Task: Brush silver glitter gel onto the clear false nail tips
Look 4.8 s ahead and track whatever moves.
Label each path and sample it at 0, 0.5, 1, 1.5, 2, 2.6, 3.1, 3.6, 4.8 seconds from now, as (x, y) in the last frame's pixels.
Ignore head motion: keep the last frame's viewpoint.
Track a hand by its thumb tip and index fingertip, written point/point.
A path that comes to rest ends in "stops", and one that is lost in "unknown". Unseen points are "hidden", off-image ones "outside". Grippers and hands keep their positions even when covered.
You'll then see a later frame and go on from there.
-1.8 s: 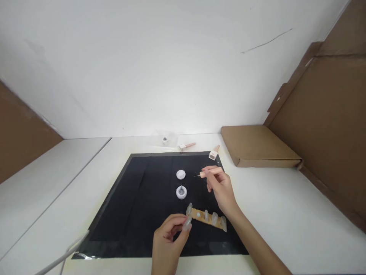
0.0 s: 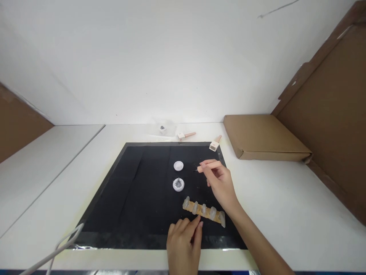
pink-handled nail brush: (207, 167) (206, 167) (206, 168) (205, 169) (194, 176) (197, 171) (200, 169) (200, 170) (187, 183)
clear false nail tip on holder: (204, 209) (203, 209) (204, 211) (205, 213) (170, 202) (167, 169) (168, 178) hidden hidden
left hand: (199, 223)/(200, 218) (199, 218)/(201, 204) (197, 215)/(204, 208) (199, 217)/(205, 216) (172, 205)/(175, 202) (166, 172)/(170, 174) (164, 179)/(170, 171) (174, 192)/(178, 169) (170, 190)/(173, 177)
right hand: (202, 164)/(203, 174) (202, 164)/(203, 174) (201, 165)/(201, 174) (200, 166)/(200, 175) (190, 176)/(190, 183) (192, 172)/(190, 178) (195, 170)/(193, 175) (196, 170)/(193, 176) (183, 187)/(173, 187)

